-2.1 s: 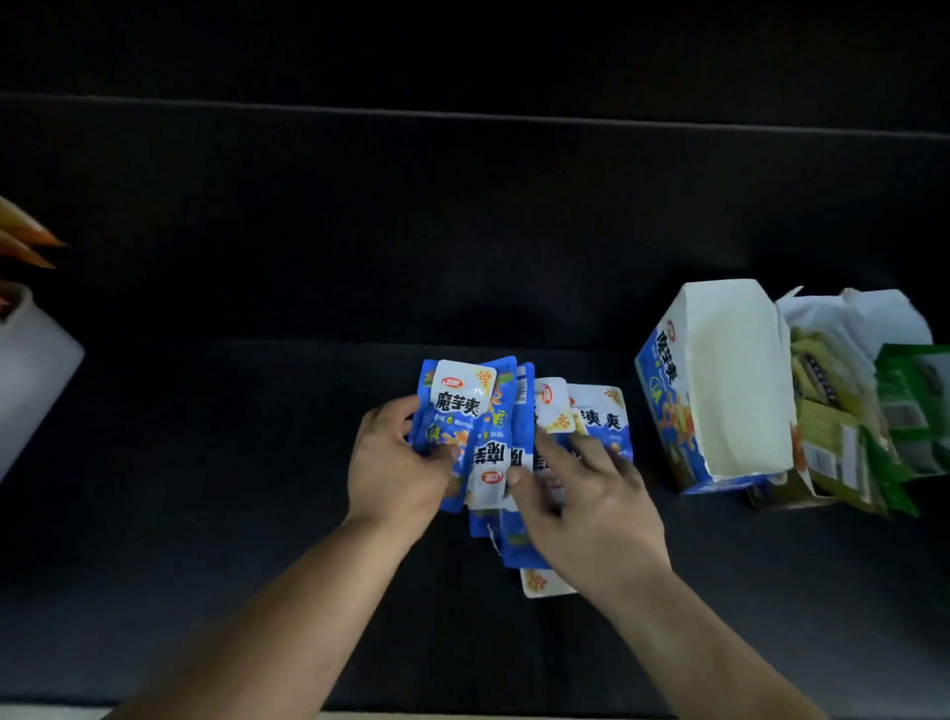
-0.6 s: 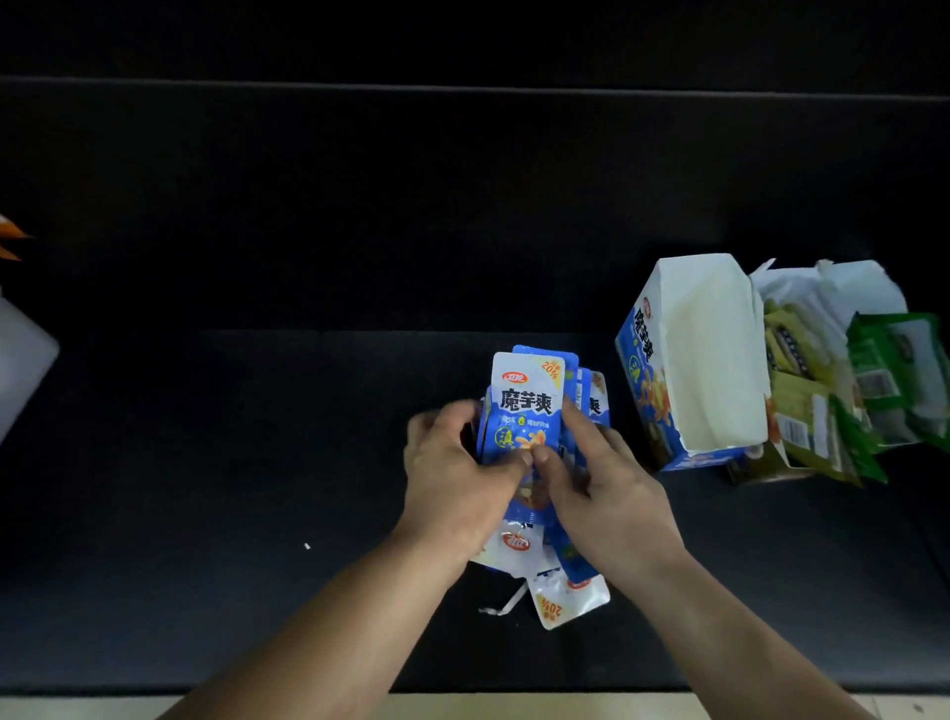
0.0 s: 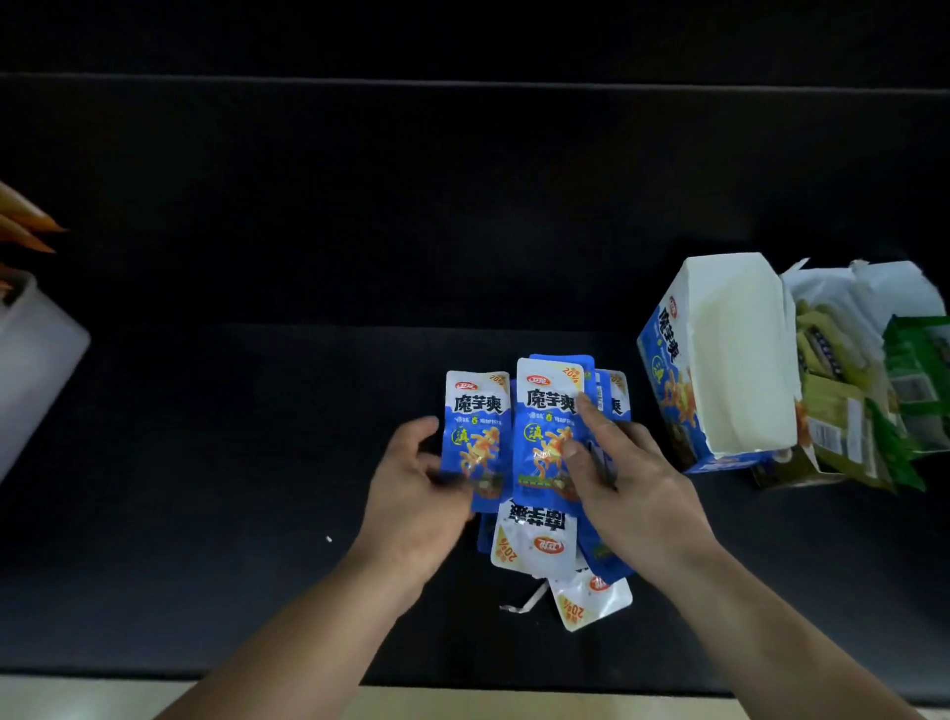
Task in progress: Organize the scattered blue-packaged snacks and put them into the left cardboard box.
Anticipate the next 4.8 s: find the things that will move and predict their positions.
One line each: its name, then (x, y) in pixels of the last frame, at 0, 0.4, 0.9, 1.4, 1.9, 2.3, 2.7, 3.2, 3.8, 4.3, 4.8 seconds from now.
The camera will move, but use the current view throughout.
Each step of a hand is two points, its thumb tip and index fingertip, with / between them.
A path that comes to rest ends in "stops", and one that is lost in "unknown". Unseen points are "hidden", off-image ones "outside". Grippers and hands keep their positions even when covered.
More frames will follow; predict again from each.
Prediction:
bunch of blue snack packets: (546, 460) (547, 460) (547, 425) (620, 386) (727, 434) (726, 377) (718, 368) (727, 371) (723, 365) stops
bunch of blue snack packets: (610, 408) (610, 408) (610, 408) (610, 408) (610, 408) (610, 408) (610, 408) (610, 408) (548, 458) (590, 466) (612, 460)
left hand: (476, 472)/(456, 433) (518, 439)/(532, 444) (554, 426)/(555, 373) (644, 367)/(668, 263) (816, 380)/(798, 341) (754, 322)/(738, 298) (762, 375)/(709, 378) (677, 393)/(689, 392) (516, 507)/(480, 464) (568, 478)/(555, 462) (604, 469)/(609, 442)
right hand: (572, 441)/(583, 386) (568, 443)/(578, 387) (569, 424)/(578, 352) (651, 387)/(691, 301) (793, 381)/(774, 361) (861, 339)/(811, 358) (787, 383)/(762, 411) (790, 445)/(784, 427) (560, 492)/(568, 440) (589, 481)/(591, 421) (612, 491)/(592, 428)

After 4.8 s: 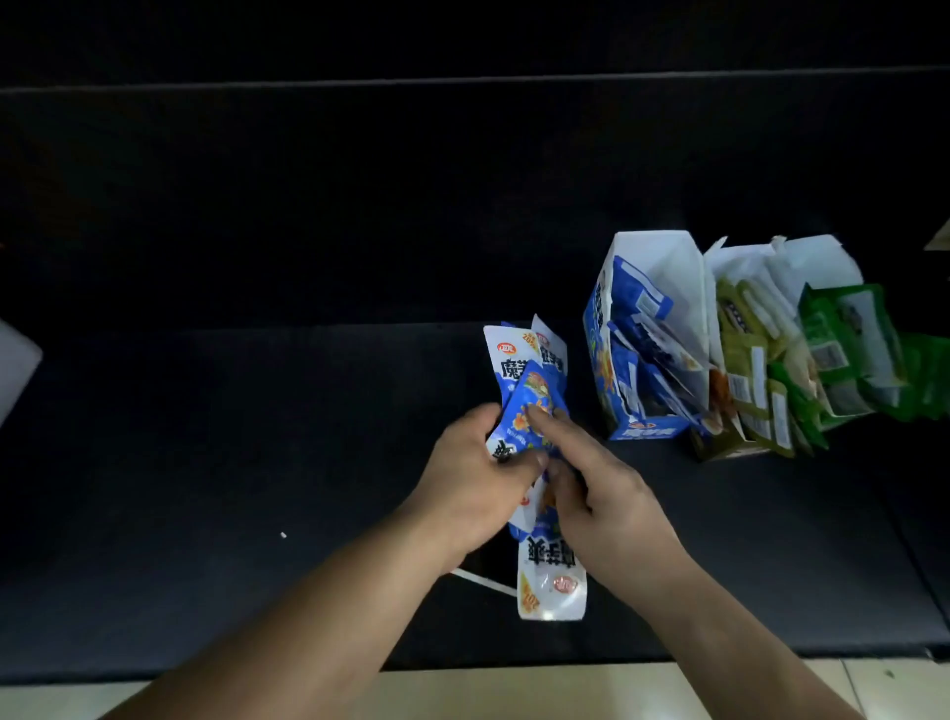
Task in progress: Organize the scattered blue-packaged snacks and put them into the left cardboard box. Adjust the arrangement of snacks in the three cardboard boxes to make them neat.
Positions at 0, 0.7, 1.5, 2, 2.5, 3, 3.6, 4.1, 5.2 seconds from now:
blue and white cardboard snack box: (647, 336) (647, 336) (647, 336) (647, 336) (647, 336) (647, 336) (647, 336) (647, 336) (533, 422)
bunch of blue snack packets: (531, 438) (478, 456) (484, 442) (501, 433) (820, 313) (918, 322) (813, 333) (757, 320) hidden
left hand: (541, 449)/(545, 423) (443, 447)/(445, 445) (477, 420)/(465, 401) (502, 440)/(506, 392) (712, 313)/(719, 304) (794, 333)/(688, 279) (659, 330)/(657, 276) (616, 360)/(614, 348) (540, 574)/(510, 473)
right hand: (552, 471)/(529, 411) (537, 518)/(557, 517) (494, 449)/(514, 405) (526, 446)/(513, 400) (731, 329)/(713, 305) (789, 340)/(783, 302) (729, 426)/(716, 366) (724, 323)/(711, 334) (525, 448)/(579, 440)

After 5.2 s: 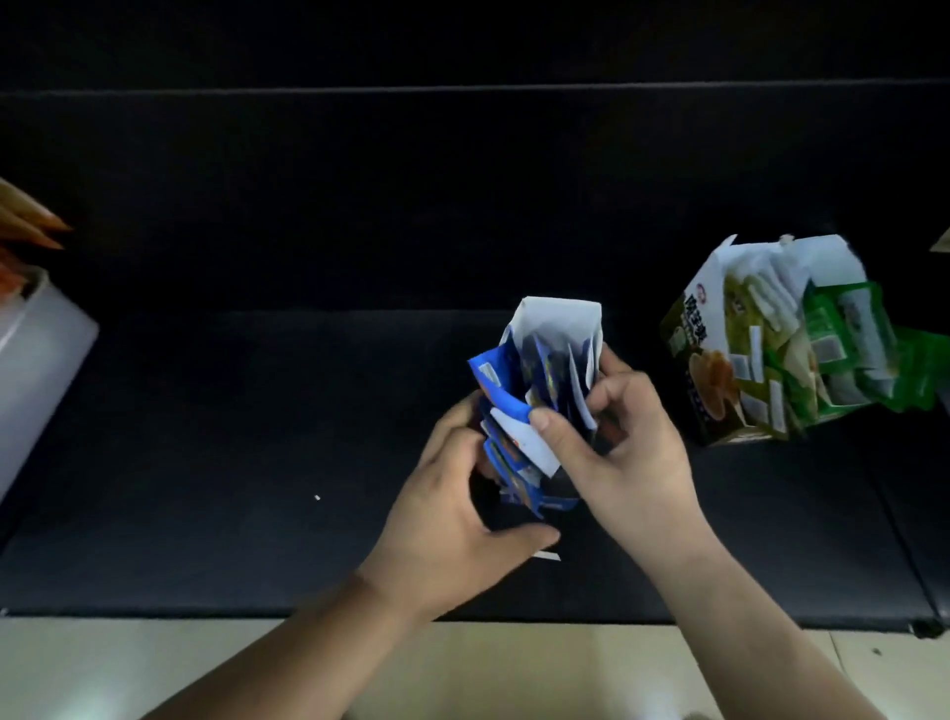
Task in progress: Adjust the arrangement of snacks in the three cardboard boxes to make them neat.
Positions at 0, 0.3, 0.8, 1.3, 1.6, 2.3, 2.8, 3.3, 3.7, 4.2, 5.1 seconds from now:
blue and white cardboard snack box: (546, 401) (536, 393) (542, 402) (534, 399) (536, 398) (481, 409) (483, 402) (479, 396) (457, 400) stops
blue and white snack packet: hidden hidden (540, 312) (525, 302) (525, 302) (525, 302) (525, 302) (511, 307) (566, 311) (514, 359) (544, 400)
left hand: (548, 534)/(524, 445) (535, 429)/(507, 397) (523, 438)/(508, 367) (508, 383)/(498, 356) (519, 401)/(506, 363) (469, 410)/(466, 373) (463, 408)/(461, 377) (470, 405)/(470, 392) (473, 357)/(463, 320) (470, 333)/(475, 330) (423, 425)/(428, 416)
right hand: (538, 421)/(587, 416) (544, 407)/(570, 397) (539, 352)/(572, 325) (533, 437)/(556, 342) (539, 387)/(565, 353) (505, 431)/(537, 339) (507, 370)/(533, 387) (488, 319)/(490, 294) (581, 230)/(582, 227) (538, 406)/(546, 410) (554, 385)/(563, 361)

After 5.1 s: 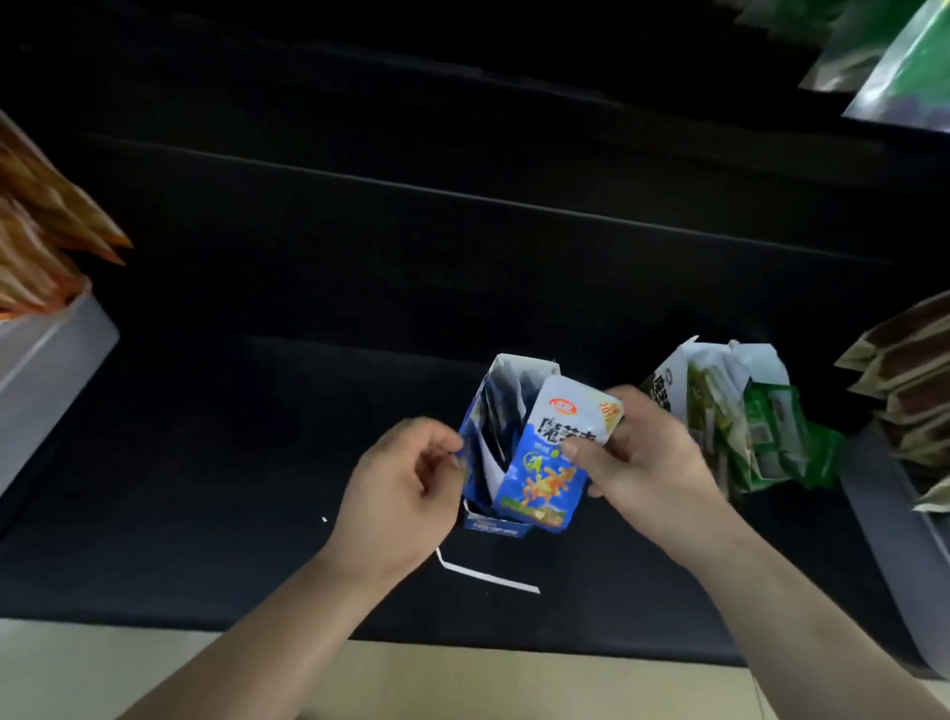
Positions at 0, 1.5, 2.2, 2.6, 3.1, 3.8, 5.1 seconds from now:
blue and white snack packet: (558, 453) (511, 516) (511, 516) (511, 516) (511, 516) (511, 516) hidden
blue and white snack packet: hidden (500, 438) (529, 508) (513, 508) (513, 508) (513, 508) hidden
blue and white snack packet: hidden hidden hidden hidden (480, 459) (477, 416) (534, 493)
left hand: (453, 462)/(462, 456) (459, 396)/(468, 396) (493, 493)/(501, 500) (473, 457)/(447, 495) (465, 456)/(474, 465) (427, 402)/(434, 401) (509, 481)/(525, 478)
right hand: (567, 442)/(578, 425) (548, 489)/(521, 473) (565, 479)/(546, 443) (520, 486)/(520, 492) (529, 512)/(510, 463) (518, 463)/(536, 417) (538, 454)/(532, 473)

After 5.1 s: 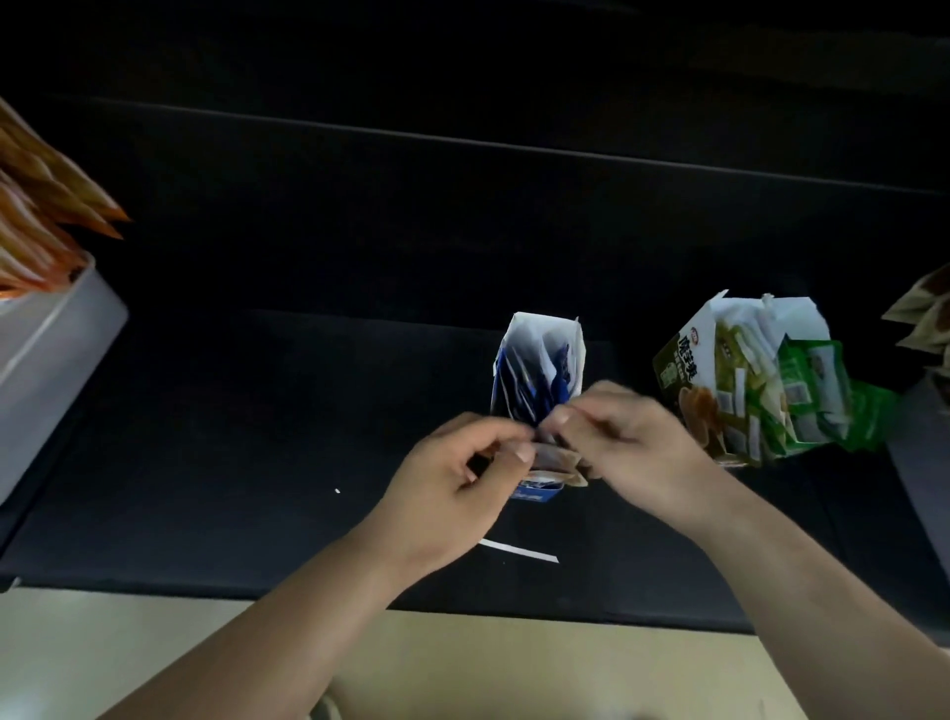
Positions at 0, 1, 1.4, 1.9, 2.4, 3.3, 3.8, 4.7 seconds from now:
blue and white snack packet: hidden (569, 420) (553, 418) (547, 444) (515, 466) (532, 460) stops
blue and white snack packet: hidden hidden hidden hidden hidden (515, 383) (504, 379) (566, 368)
left hand: (521, 448)/(538, 445) (506, 459)/(518, 429) (515, 442)/(521, 443) (478, 452)/(507, 452) (506, 416)/(502, 422) (515, 425)/(513, 398) (492, 381)/(504, 388) (480, 408)/(492, 364)
right hand: (552, 419)/(545, 439) (603, 368)/(599, 386) (586, 367)/(579, 385) (548, 452)/(560, 451) (533, 454)/(548, 486) (563, 407)/(543, 372) (533, 418)/(557, 397) (588, 377)/(602, 371)

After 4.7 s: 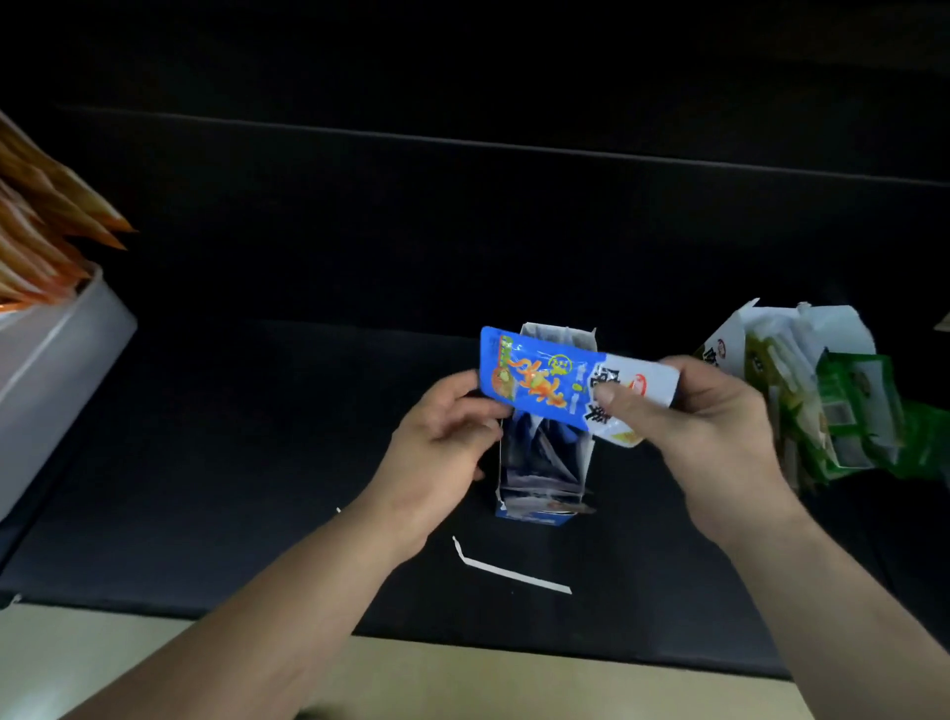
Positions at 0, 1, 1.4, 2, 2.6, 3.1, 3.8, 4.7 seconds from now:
blue and white snack packet: (577, 386) (548, 455) (558, 484) stops
blue and white snack packet: hidden hidden hidden (566, 436) (568, 399) (556, 422) (543, 462) (543, 462)
blue and white snack packet: hidden hidden hidden hidden hidden hidden (517, 376) (578, 366)
left hand: (486, 426)/(500, 378) (499, 422)/(529, 409) (530, 465)/(540, 461) (527, 471)/(530, 436) (559, 470)/(549, 407) (523, 431)/(537, 418) (514, 393)/(514, 408) (502, 419)/(511, 430)
right hand: (603, 394)/(619, 388) (555, 434)/(534, 429) (618, 419)/(590, 417) (566, 440)/(587, 465) (597, 365)/(605, 391) (577, 406)/(571, 404) (565, 431)/(545, 435) (616, 374)/(621, 374)

